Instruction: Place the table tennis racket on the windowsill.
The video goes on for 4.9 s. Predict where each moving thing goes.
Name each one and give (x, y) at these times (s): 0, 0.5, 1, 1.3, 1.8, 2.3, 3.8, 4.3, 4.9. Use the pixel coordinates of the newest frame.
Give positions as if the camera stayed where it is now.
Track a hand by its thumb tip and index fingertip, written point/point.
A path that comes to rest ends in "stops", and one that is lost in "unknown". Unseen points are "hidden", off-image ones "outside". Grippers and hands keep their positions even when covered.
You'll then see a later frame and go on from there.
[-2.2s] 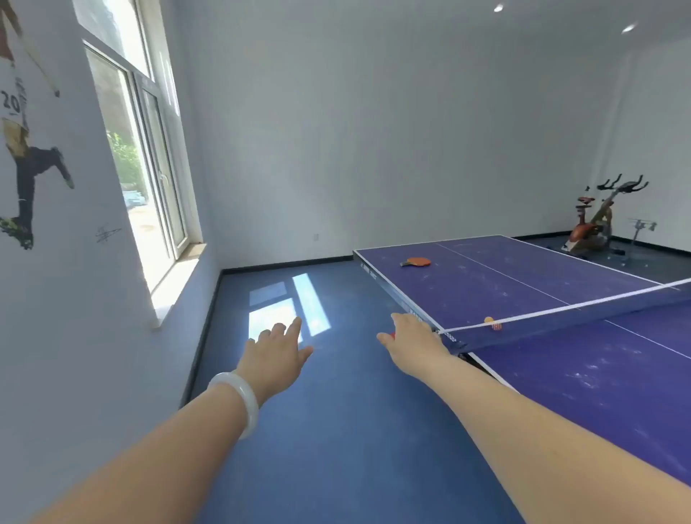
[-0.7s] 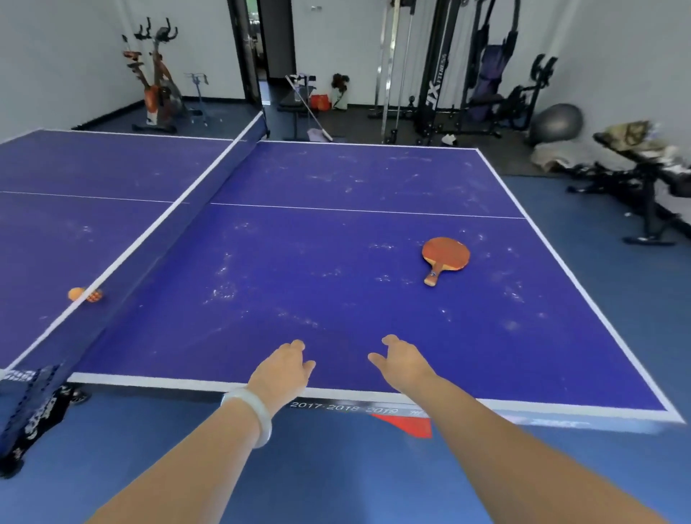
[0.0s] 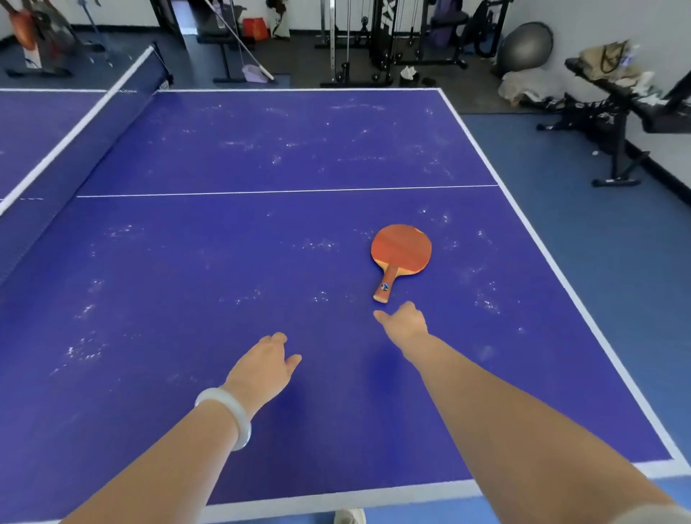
red table tennis racket with reddish-brown handle: (399, 254) (399, 252) (351, 272) (253, 297) outside hidden outside outside outside
left hand: (295, 351)/(282, 334) (304, 326)/(290, 313) (285, 330)/(269, 319) (202, 380)/(181, 374) outside unknown
right hand: (376, 311)/(402, 313) (370, 285)/(398, 284) (356, 315)/(356, 314) (277, 343)/(284, 345) outside outside outside outside outside

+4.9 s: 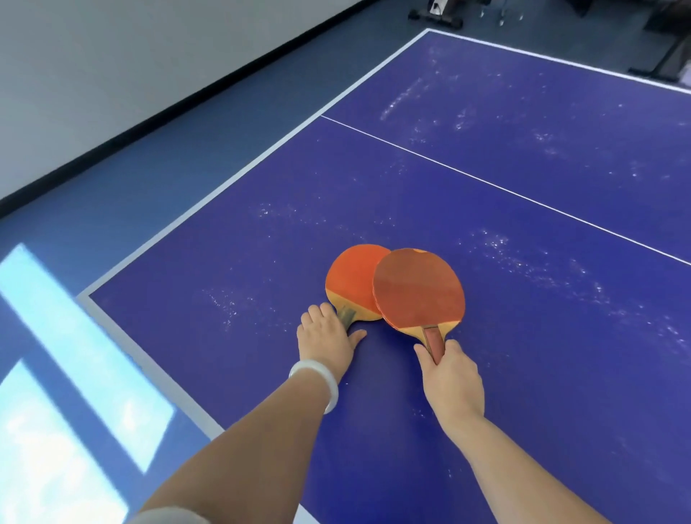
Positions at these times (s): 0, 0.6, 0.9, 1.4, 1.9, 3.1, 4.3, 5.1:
red table tennis racket with reddish-brown handle: (420, 296) (424, 285) (412, 308) outside hidden hidden hidden hidden
orange-red table tennis racket with gray handle: (356, 286) (355, 290) (344, 330) outside hidden hidden hidden hidden
left hand: (364, 327)/(328, 321) (354, 336)/(334, 341) (345, 394)/(314, 401) outside unknown
right hand: (422, 344)/(439, 362) (423, 339)/(440, 356) (413, 361)/(434, 375) outside unknown

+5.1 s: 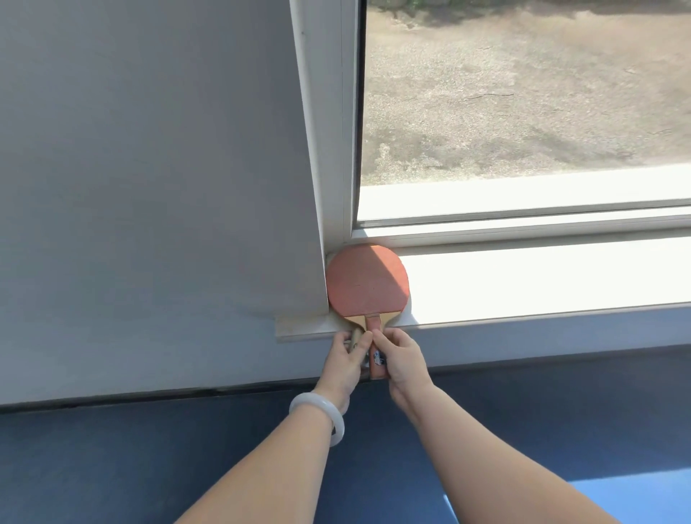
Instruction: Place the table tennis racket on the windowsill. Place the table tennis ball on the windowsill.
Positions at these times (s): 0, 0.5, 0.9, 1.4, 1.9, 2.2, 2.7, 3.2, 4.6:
red table tennis racket with reddish-brown handle: (369, 288) (373, 288) (373, 289) (373, 290) (370, 292) (373, 292) (374, 294) (382, 308) hidden
orange-red table tennis racket with gray handle: (355, 333) (338, 309) (337, 308) (338, 309) (337, 312) (338, 311) (337, 312) hidden hidden
left hand: (371, 331)/(364, 337) (361, 331)/(364, 333) (361, 331)/(358, 332) (348, 349)/(351, 340) (352, 344)/(362, 334) (351, 343)/(362, 332) (349, 347)/(353, 330) (302, 383)/(294, 361) unknown
right hand: (371, 333)/(367, 337) (365, 329)/(367, 333) (365, 332)/(364, 335) (365, 349)/(368, 347) (354, 351)/(359, 345) (354, 350)/(363, 345) (362, 350)/(373, 343) (325, 374)/(330, 354) unknown

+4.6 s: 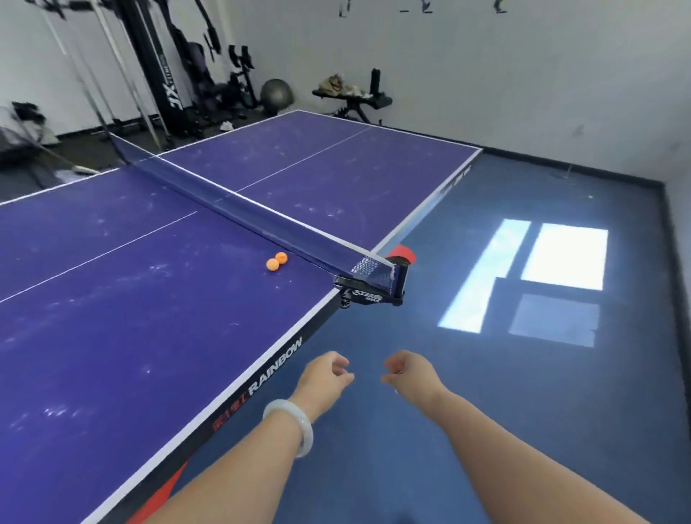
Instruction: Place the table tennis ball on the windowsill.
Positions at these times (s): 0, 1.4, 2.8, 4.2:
orange table tennis ball: (272, 264) (265, 246) (337, 263) hidden
orange table tennis ball: (282, 258) (271, 239) (348, 251) hidden
left hand: (349, 373)/(348, 365) (275, 264)/(263, 255) (346, 281)/(346, 272) unknown
right hand: (387, 379)/(387, 369) (282, 265)/(271, 251) (360, 284)/(367, 276) unknown

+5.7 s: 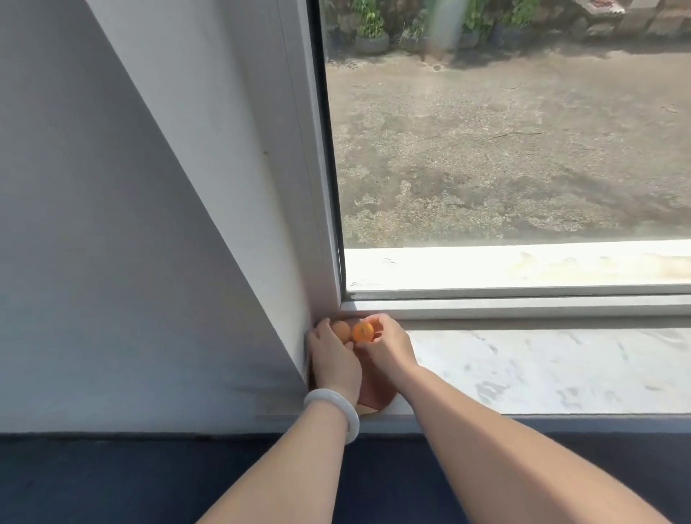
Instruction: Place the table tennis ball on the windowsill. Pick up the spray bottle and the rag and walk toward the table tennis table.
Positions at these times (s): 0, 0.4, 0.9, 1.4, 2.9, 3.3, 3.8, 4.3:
orange table tennis ball: (341, 331) (322, 324) (322, 324) (322, 324) (322, 324) (322, 324) hidden hidden
orange table tennis ball: (363, 332) (345, 322) (337, 318) (348, 319) (340, 322) (340, 322) hidden hidden
left hand: (343, 340)/(331, 320) (335, 358)/(313, 325) (338, 349)/(316, 322) (342, 351)/(319, 328) (336, 384)/(318, 362) outside/(153, 515) unknown
right hand: (359, 347)/(362, 327) (348, 342)/(348, 321) (350, 343)/(348, 320) (355, 344)/(348, 320) (360, 366)/(363, 348) (210, 514)/(224, 485) outside unknown

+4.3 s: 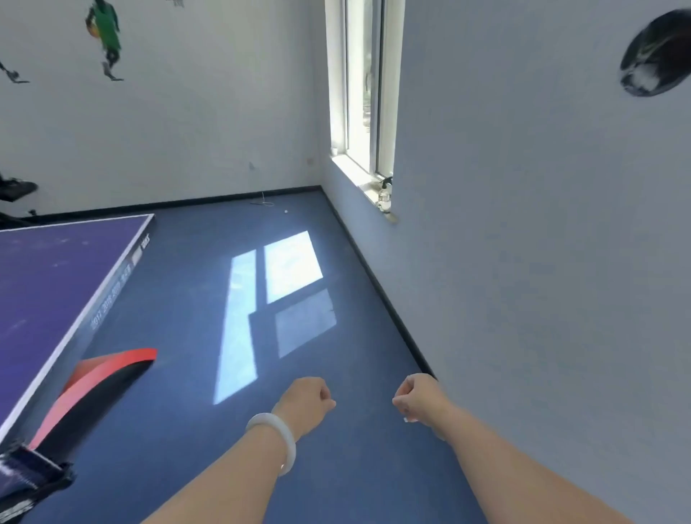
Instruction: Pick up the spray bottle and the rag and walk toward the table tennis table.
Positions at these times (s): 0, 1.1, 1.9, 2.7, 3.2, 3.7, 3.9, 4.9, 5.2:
clear spray bottle with black nozzle: (385, 193) (385, 193) (385, 193) (385, 193) (385, 193) (383, 194) (381, 192) (360, 186) (352, 188)
gray rag: (384, 206) (384, 206) (384, 206) (384, 206) (384, 206) (384, 206) (382, 207) (373, 193) (370, 189)
left hand: (328, 399)/(324, 403) (302, 230)/(300, 232) (329, 191)/(328, 192) (362, 190)/(363, 189) (378, 195)/(379, 189) (386, 194)/(387, 190) (386, 192)/(384, 186) (364, 185)/(363, 181) (356, 186)/(354, 184)
right hand: (403, 403)/(402, 402) (332, 233)/(332, 231) (350, 196)/(353, 195) (368, 196)/(378, 199) (375, 202)/(390, 200) (378, 209)/(388, 205) (380, 212)/(383, 207) (373, 195)/(375, 195) (372, 190)/(374, 192)

